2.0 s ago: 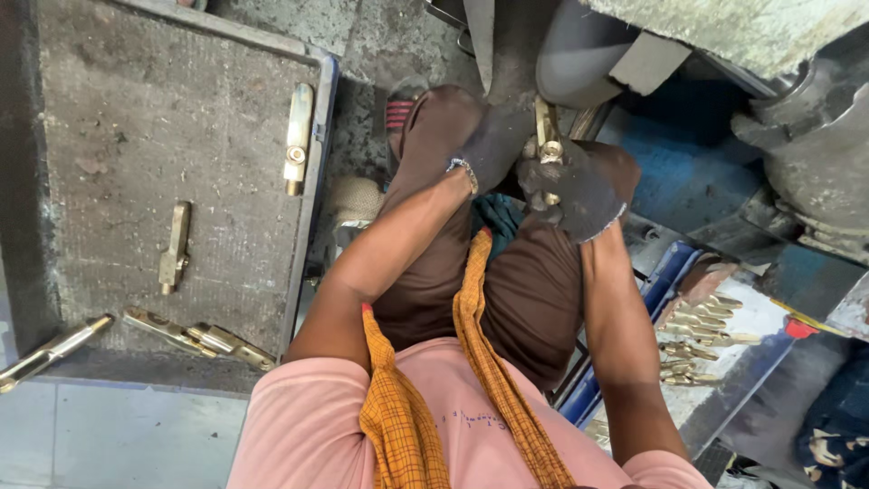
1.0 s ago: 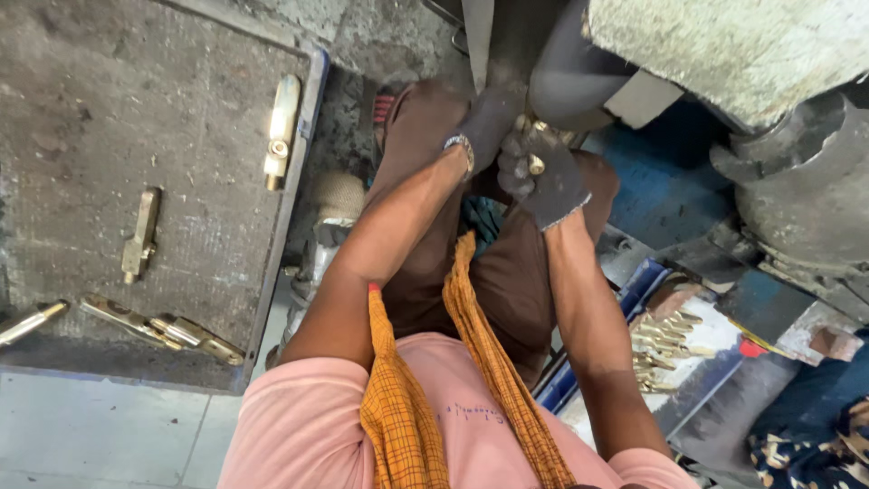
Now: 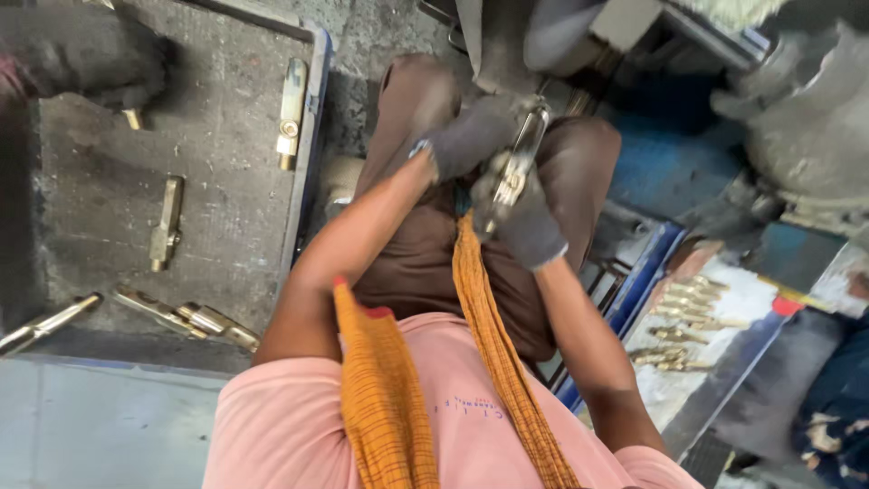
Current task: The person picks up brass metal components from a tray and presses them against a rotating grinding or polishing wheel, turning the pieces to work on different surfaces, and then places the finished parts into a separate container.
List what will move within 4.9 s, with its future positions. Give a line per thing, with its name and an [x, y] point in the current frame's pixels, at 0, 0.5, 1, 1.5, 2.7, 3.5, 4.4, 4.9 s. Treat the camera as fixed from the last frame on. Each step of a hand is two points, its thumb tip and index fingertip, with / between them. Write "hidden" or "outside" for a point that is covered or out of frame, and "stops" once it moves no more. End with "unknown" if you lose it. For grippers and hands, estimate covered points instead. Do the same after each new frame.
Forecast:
brass metal fitting: [517, 168] [525, 184] [520, 130] [528, 117] [513, 116] [494, 211] [511, 89] [510, 70]
left hand: [510, 126]/[524, 116] [521, 149]/[541, 137] [502, 93]/[506, 108] [511, 72]/[511, 87] [489, 82]/[498, 89] [483, 158]/[496, 166] [459, 60]/[465, 55] [469, 37]/[469, 46]
right hand: [490, 184]/[493, 168] [492, 235]/[507, 187] [522, 122]/[506, 108] [539, 88]/[518, 95] [503, 103]/[500, 97] [473, 258]/[498, 217] [548, 97]/[545, 87] [553, 71]/[539, 68]

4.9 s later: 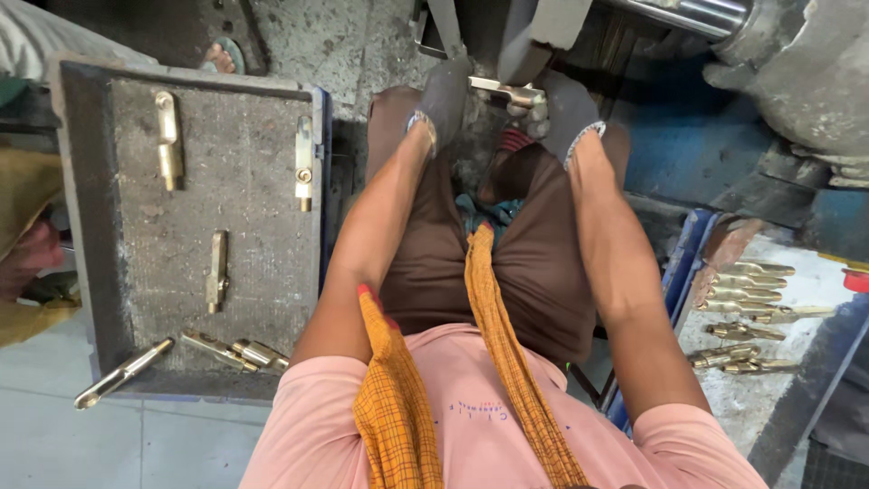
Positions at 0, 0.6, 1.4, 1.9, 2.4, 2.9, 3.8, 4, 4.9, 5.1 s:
brass metal fitting: [509, 92] [516, 217] [534, 99] [521, 96] [524, 95] [501, 140] [485, 93] [496, 99] [759, 395] [763, 389]
left hand: [467, 73]/[470, 81] [477, 176]/[489, 170] [480, 77]/[485, 72] [478, 80]/[485, 88] [481, 98]/[484, 83] [470, 101]/[476, 83] [460, 21]/[457, 34] [461, 46]/[463, 40] [517, 186]/[501, 172] [509, 184]/[494, 166]
right hand: [548, 83]/[534, 84] [521, 233]/[541, 224] [549, 100]/[556, 86] [546, 86]/[550, 83] [549, 86]/[549, 85] [504, 164]/[507, 138] [468, 117]/[478, 120] [485, 133]/[479, 136] [740, 386]/[720, 394] [735, 366]/[733, 392]

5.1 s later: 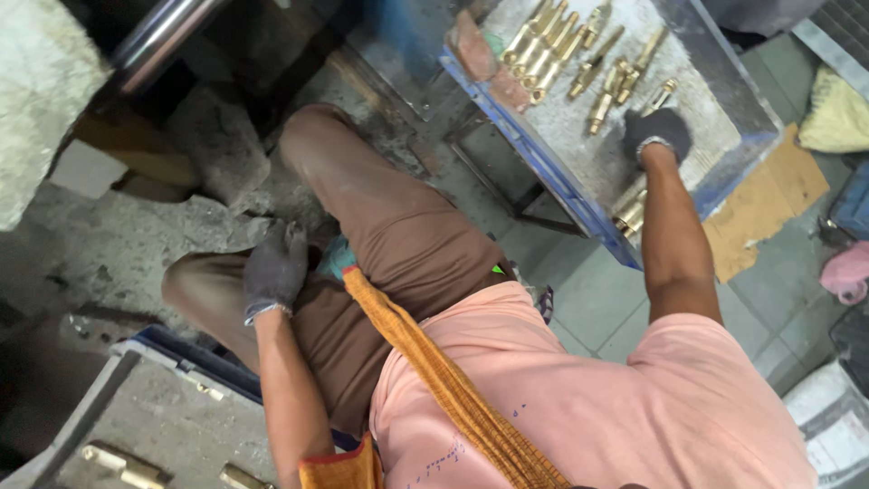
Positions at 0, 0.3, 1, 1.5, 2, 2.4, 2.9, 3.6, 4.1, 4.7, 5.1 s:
brass metal fitting: [657, 99] [644, 117] stops
brass metal fitting: [244, 478] [244, 478] [244, 478] [244, 478] [244, 478] [244, 478] [244, 478] [244, 478] [244, 478] outside outside
reddish-brown polishing compound bar: [471, 48] [473, 43] [255, 174] [268, 151] outside [527, 4] [494, 23] stops
left hand: [298, 230]/[283, 226] [300, 222]/[285, 212] [219, 206]/[233, 198] [226, 192]/[250, 196] [252, 247]/[255, 240] [264, 382]/[255, 365] [210, 418]/[187, 401] outside outside outside outside
right hand: [623, 108]/[650, 122] [492, 63]/[525, 22] [240, 207]/[223, 190] [245, 176]/[232, 150] [481, 11]/outside [467, 67]/[464, 39] [372, 412]/[337, 412] [408, 267]/[368, 249] [322, 288]/[291, 278] [282, 299]/[265, 287] [295, 291]/[282, 277]

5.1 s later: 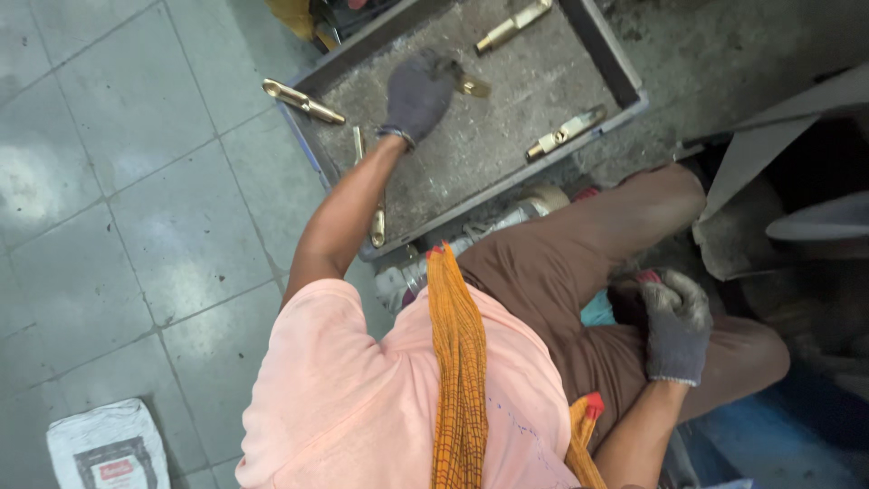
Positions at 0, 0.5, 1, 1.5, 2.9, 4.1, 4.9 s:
brass metal fitting: [464, 83] [691, 296] [732, 339] [806, 276] [764, 224] [793, 284] [802, 279]
left hand: [453, 71]/[456, 64] [697, 252]/[726, 234] [774, 266]/[795, 264] [805, 207]/[805, 211] [837, 170]/[839, 165] [806, 215]/[823, 214] [785, 226]/[821, 198]
right hand: [651, 290]/[666, 279] [749, 345]/[708, 305] [760, 365]/[814, 377] [831, 292]/outside [810, 271]/[795, 257] [829, 313]/[867, 312] [847, 276]/outside

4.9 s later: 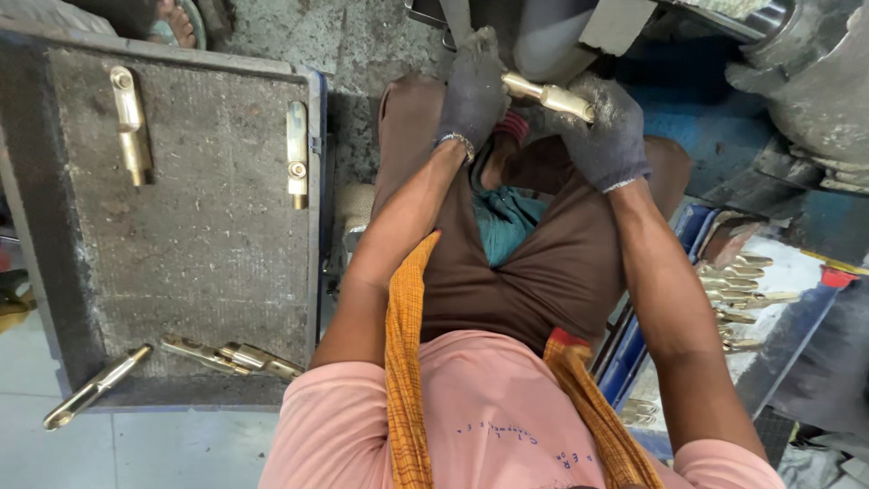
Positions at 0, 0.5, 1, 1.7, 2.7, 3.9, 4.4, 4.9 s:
brass metal fitting: [547, 96] [534, 99] [539, 101] [548, 102] [535, 97] [507, 89] [514, 77] [569, 86]
left hand: [497, 81]/[492, 41] [493, 64]/[491, 39] [496, 60]/[494, 39] [501, 47]/[498, 34] [487, 75]/[478, 32] [474, 61]/[463, 33] [487, 42]/[470, 33] [505, 53]/[510, 34]
right hand: [559, 112]/[571, 96] [561, 107]/[568, 103] [567, 150]/[576, 125] [588, 89]/[579, 120] [542, 111]/[552, 88] [537, 95]/[531, 92] [547, 68]/[545, 88] [589, 112]/[604, 82]

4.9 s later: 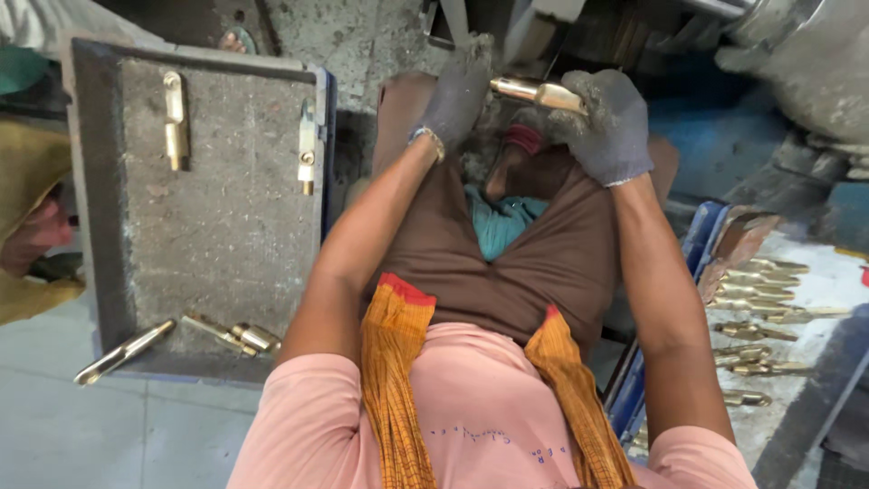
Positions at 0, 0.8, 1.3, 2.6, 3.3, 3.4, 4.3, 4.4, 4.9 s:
brass metal fitting: [539, 94] [534, 91] [538, 91] [534, 82] [490, 169] [498, 189] [558, 109] [548, 82] [528, 87]
left hand: [483, 69]/[489, 52] [483, 79]/[478, 42] [487, 76]/[489, 41] [485, 52]/[482, 42] [478, 94]/[490, 90] [495, 117]/[505, 112] [508, 102]/[524, 100] [504, 96]/[517, 112] [500, 90]/[513, 107]
right hand: [551, 114]/[561, 85] [540, 101]/[548, 84] [545, 97]/[550, 89] [572, 62]/[565, 94] [464, 238]/[491, 197] [468, 255]/[501, 211] [607, 91]/[613, 76] [600, 36]/[600, 34] [566, 49]/[581, 28]

